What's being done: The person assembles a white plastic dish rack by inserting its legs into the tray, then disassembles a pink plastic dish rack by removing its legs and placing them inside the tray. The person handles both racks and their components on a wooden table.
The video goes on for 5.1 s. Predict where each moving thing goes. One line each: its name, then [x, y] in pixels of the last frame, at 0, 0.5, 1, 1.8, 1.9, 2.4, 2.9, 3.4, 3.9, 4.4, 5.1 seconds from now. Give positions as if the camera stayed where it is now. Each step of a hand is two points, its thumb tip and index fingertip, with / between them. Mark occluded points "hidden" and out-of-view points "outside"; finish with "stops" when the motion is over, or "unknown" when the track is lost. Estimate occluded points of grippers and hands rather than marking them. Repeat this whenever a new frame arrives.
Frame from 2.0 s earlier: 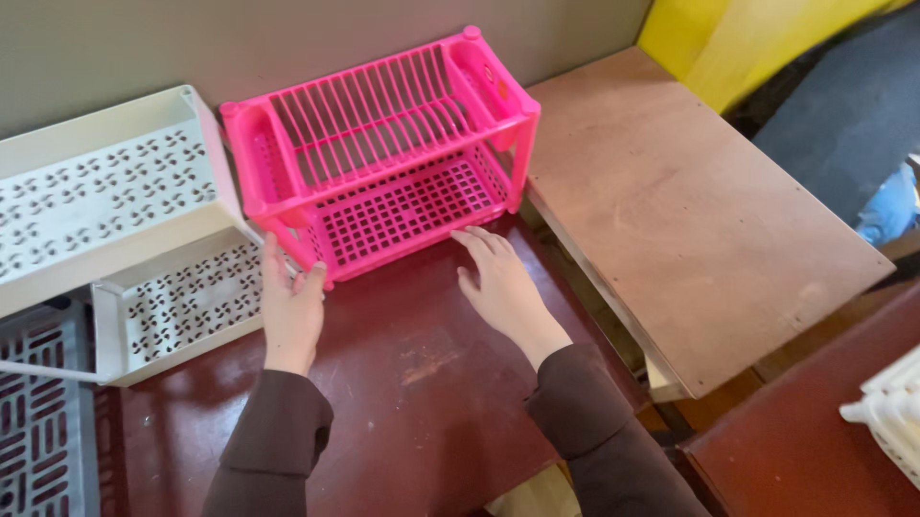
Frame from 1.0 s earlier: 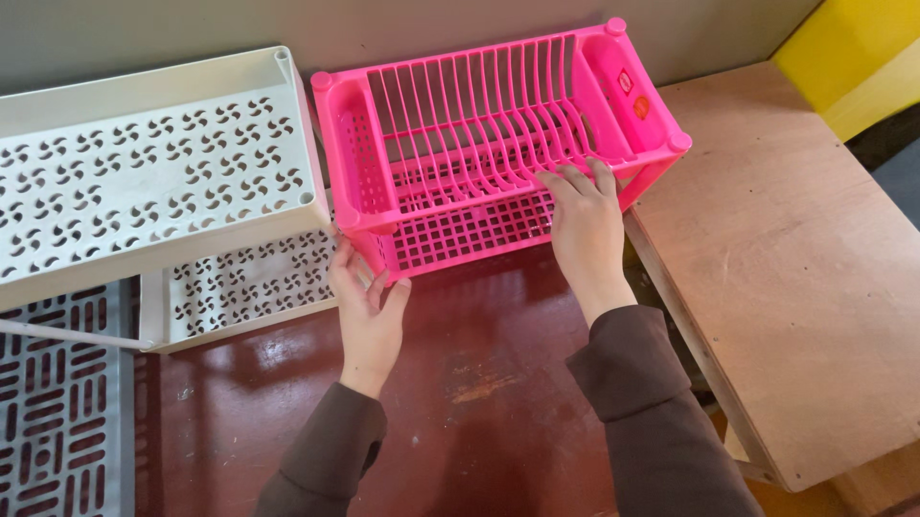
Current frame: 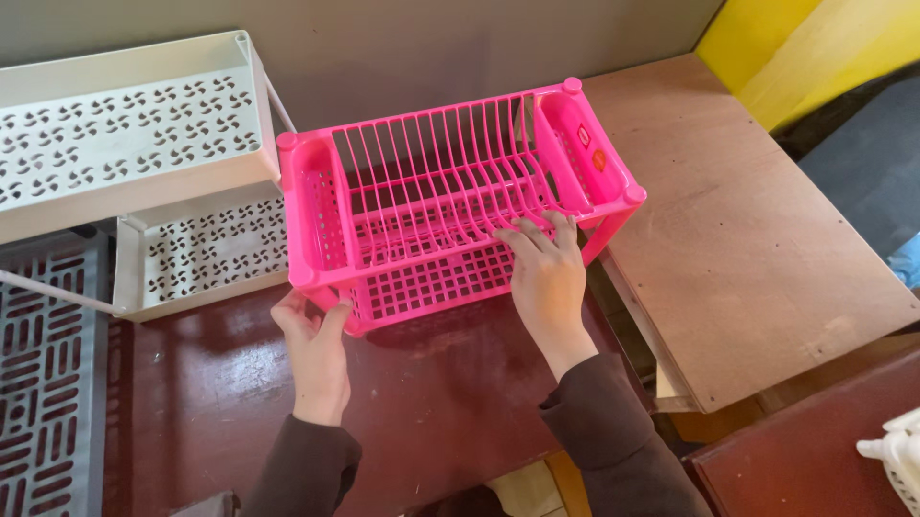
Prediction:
pink plastic dish rack: [453, 205] [453, 250] [394, 297] [292, 335] stops
small pink corner cap: [303, 277] [289, 355] [196, 423] [31, 505] [30, 501] [42, 512] [76, 500] [67, 505] [68, 505] outside [84, 483]
small pink corner cap: [635, 195] [651, 245] [597, 300] [500, 346] [504, 345] [489, 362] stops
small pink corner cap: [286, 141] [270, 188] [198, 237] [65, 283] [71, 280] [75, 286] [87, 282] stops
small pink corner cap: [572, 86] [578, 119] [529, 161] [446, 189] [452, 187] [445, 197] [454, 194] stops
left hand: [345, 303]/[310, 289] [299, 343]/[291, 347] [204, 405]/[208, 408] [59, 500]/[28, 466] [57, 502]/[38, 466] [82, 508]/[72, 473] [100, 500]/[79, 481] [75, 512]/[81, 478] outside/[82, 477] outside/[35, 492] [76, 506]/[80, 473]
right hand: [524, 253]/[502, 229] [531, 314]/[512, 296] [461, 374]/[437, 362] [293, 436]/[317, 422] [279, 437]/[320, 406] outside/[124, 441] [143, 505]/[126, 431] [120, 511]/[144, 473] [121, 511]/[147, 478] [113, 516]/[143, 482] [117, 505]/[137, 477]

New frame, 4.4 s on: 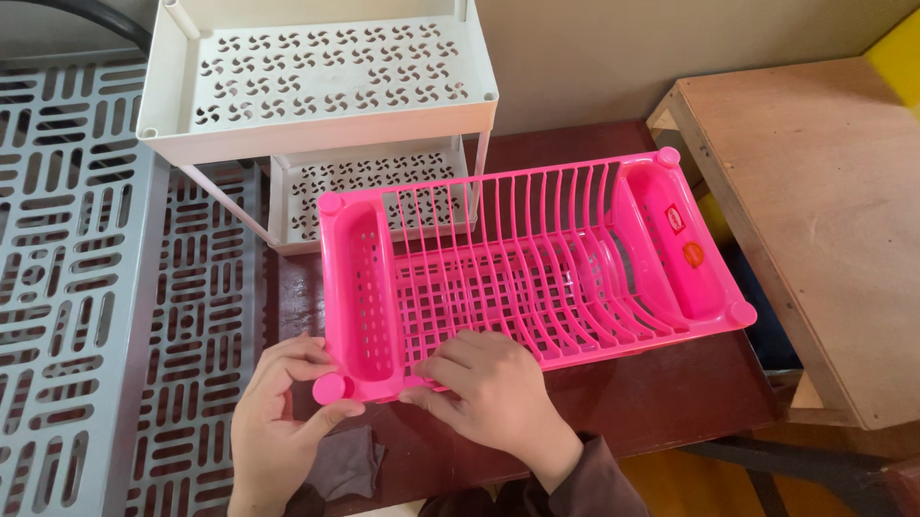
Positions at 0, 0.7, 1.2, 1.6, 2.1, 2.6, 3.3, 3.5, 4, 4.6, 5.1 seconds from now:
small pink corner cap: [742, 313] [742, 313] [742, 313] [742, 313] [742, 313] [734, 303] [745, 304] [754, 304] [739, 301] [725, 297] [542, 354]
left hand: [365, 398]/[336, 369] [312, 398]/[310, 371] [341, 395]/[334, 381] [334, 386]/[328, 376] [502, 397]/[501, 365] [647, 345]/[641, 301] [629, 341]/[631, 306] [627, 343]/[631, 306] [629, 341]/[630, 303] [655, 347]/[633, 289] [548, 381]/[555, 357]
right hand: [406, 399]/[429, 375] [407, 391]/[423, 370] [402, 389]/[417, 365] [400, 389]/[418, 362] [573, 332]/[585, 320] [712, 309]/[747, 293] [728, 307]/[745, 288] [738, 310]/[762, 293] [722, 290]/[758, 310] [715, 303]/[735, 292] [555, 387]/[562, 351]

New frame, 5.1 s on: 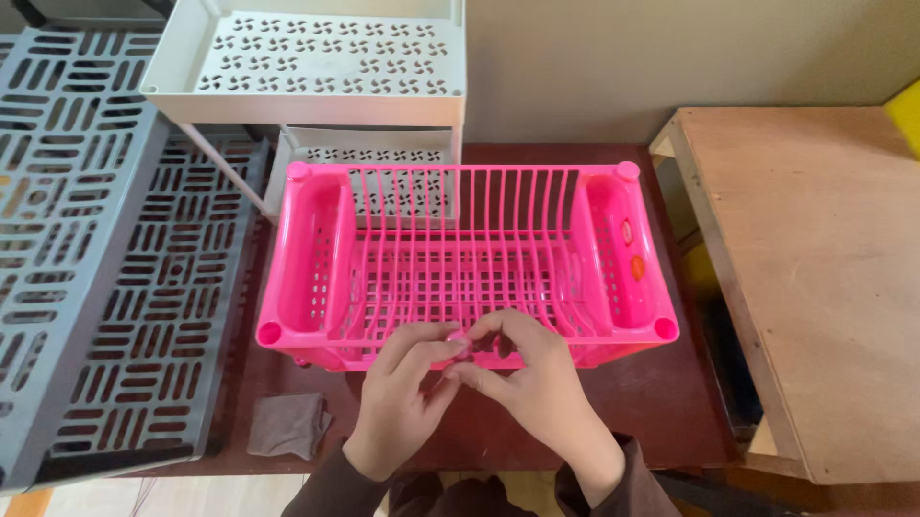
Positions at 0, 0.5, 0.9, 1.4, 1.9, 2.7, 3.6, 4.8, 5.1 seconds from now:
small pink corner cap: [293, 365] [293, 365] [293, 365] [293, 365] [280, 339] [249, 275] hidden hidden [382, 282]
small pink corner cap: [460, 342] [239, 330] [358, 311] [385, 296] stops
small pink corner cap: [298, 169] [298, 169] [298, 169] [298, 169] [298, 169] [298, 169] [299, 178] [328, 209] [334, 236]
left hand: [457, 366]/[457, 342] [234, 337]/[217, 321] [335, 335]/[328, 320] [344, 320]/[353, 296] [294, 347]/[290, 325] [249, 283]/[241, 266] [273, 193]/[282, 168] [319, 213]/[314, 189] [342, 286]/[360, 257]
right hand: [462, 373]/[475, 340] [396, 336]/[404, 327] [404, 326]/[405, 317] [409, 321]/[411, 316] [414, 318]/[415, 315] [413, 321]/[414, 320] [262, 361]/[294, 296] [290, 353]/[312, 310] [400, 303]/[403, 288]

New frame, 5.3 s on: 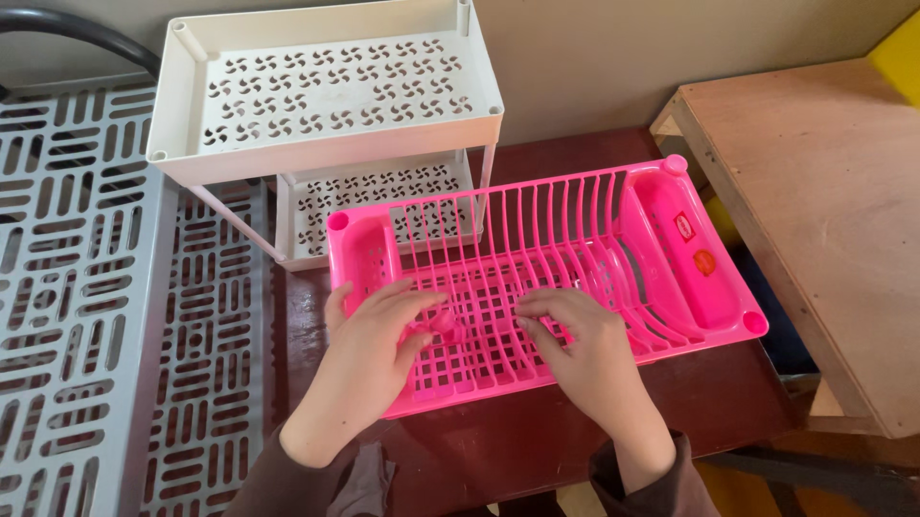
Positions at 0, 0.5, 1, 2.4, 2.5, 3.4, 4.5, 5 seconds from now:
small pink corner cap: [393, 289] [414, 332] stops
small pink corner cap: [676, 165] [676, 165] [671, 166] [678, 156] [682, 153] [515, 305] [430, 342] [430, 342]
left hand: [425, 334]/[440, 299] [637, 394]/[624, 319] [638, 368]/[630, 326] [619, 367]/[624, 315] [621, 368]/[622, 317] [371, 359]/[358, 340] [351, 420]/[356, 384] [351, 422]/[349, 400]
right hand: [525, 325]/[522, 305] [702, 201]/[701, 184] [657, 172]/[678, 144] [674, 159]/[685, 142] [675, 156]/[689, 133] [523, 319]/[520, 298] [436, 421]/[423, 379] [454, 401]/[433, 377]

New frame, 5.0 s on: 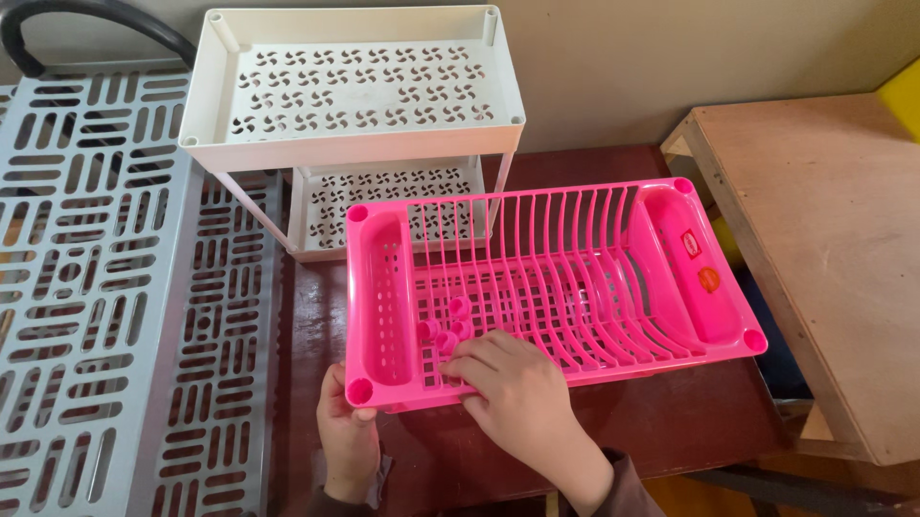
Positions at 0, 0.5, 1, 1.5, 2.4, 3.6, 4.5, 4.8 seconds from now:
pink plastic dish rack: [538, 292] [540, 289] [543, 282] [552, 285] [514, 285] [487, 277] [535, 289] [542, 296]
small pink corner cap: [460, 307] [460, 307] [460, 307] [460, 307] [460, 307] [460, 307] [495, 315] [478, 315]
small pink corner cap: [461, 329] [461, 329] [461, 329] [461, 329] [461, 329] [461, 329] [505, 336] [489, 336]
small pink corner cap: [428, 330] [428, 330] [428, 330] [428, 330] [428, 330] [428, 330] [471, 344] [453, 345]
small pink corner cap: [446, 342] [446, 342] [446, 342] [446, 342] [446, 342] [446, 342] [496, 353] [476, 352]
left hand: [368, 407]/[363, 387] [367, 402]/[371, 357] [360, 394]/[378, 367] [448, 398]/[426, 372] [603, 360]/[587, 343] [450, 348]/[441, 321] [360, 331]/[387, 336] [355, 283]/[357, 254]
right hand: [471, 392]/[453, 368] [467, 386]/[451, 363] [470, 380]/[453, 354] [507, 388]/[518, 355] [771, 328]/[713, 298] [741, 337]/[687, 296] [704, 294]/[743, 283] [674, 306]/[733, 275]

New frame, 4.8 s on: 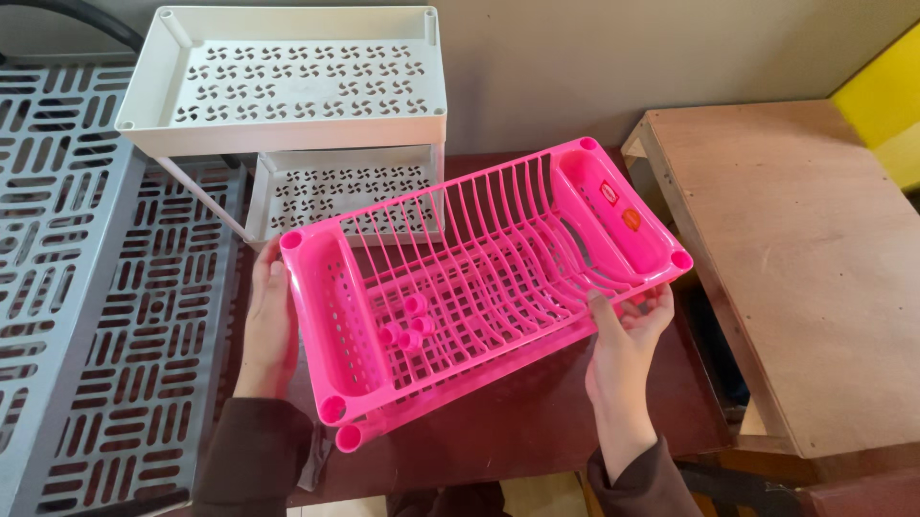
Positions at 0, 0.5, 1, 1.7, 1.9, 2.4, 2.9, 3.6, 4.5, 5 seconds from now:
pink plastic dish rack: [474, 287] [497, 286] [539, 284] [550, 262] [563, 260] [569, 258] [576, 255] [569, 247] [565, 246] [583, 239]
small pink corner cap: [414, 306] [460, 321] [529, 331] [555, 313] [569, 308] [577, 299] [577, 298] [573, 293] [584, 294] [623, 276]
small pink corner cap: [423, 326] [475, 338] [546, 343] [575, 319] [590, 313] [599, 302] [599, 301] [594, 297] [605, 296] [645, 273]
small pink corner cap: [390, 335] [453, 356] [535, 365] [570, 347] [588, 341] [599, 329] [597, 328] [591, 326] [606, 323] [649, 298]
small pink corner cap: [408, 342] [472, 359] [553, 362] [587, 336] [604, 328] [613, 315] [612, 313] [605, 310] [618, 307] [660, 281]
left hand: [276, 267]/[284, 240] [327, 324]/[315, 301] [404, 391]/[393, 362] [448, 412]/[439, 379] [465, 411]/[466, 378] [490, 411]/[491, 376] [490, 406]/[485, 377] [476, 403]/[498, 394] [504, 369]/[502, 325] [587, 371]/[565, 312]
right hand: [592, 298]/[653, 268] [586, 271]/[619, 226] [623, 276]/[660, 244] [623, 311]/[648, 236] [635, 298]/[655, 225] [641, 279]/[656, 212] [623, 334]/[662, 278] [656, 320]/[676, 264] [669, 315]/[682, 263] [715, 313]/[731, 272]

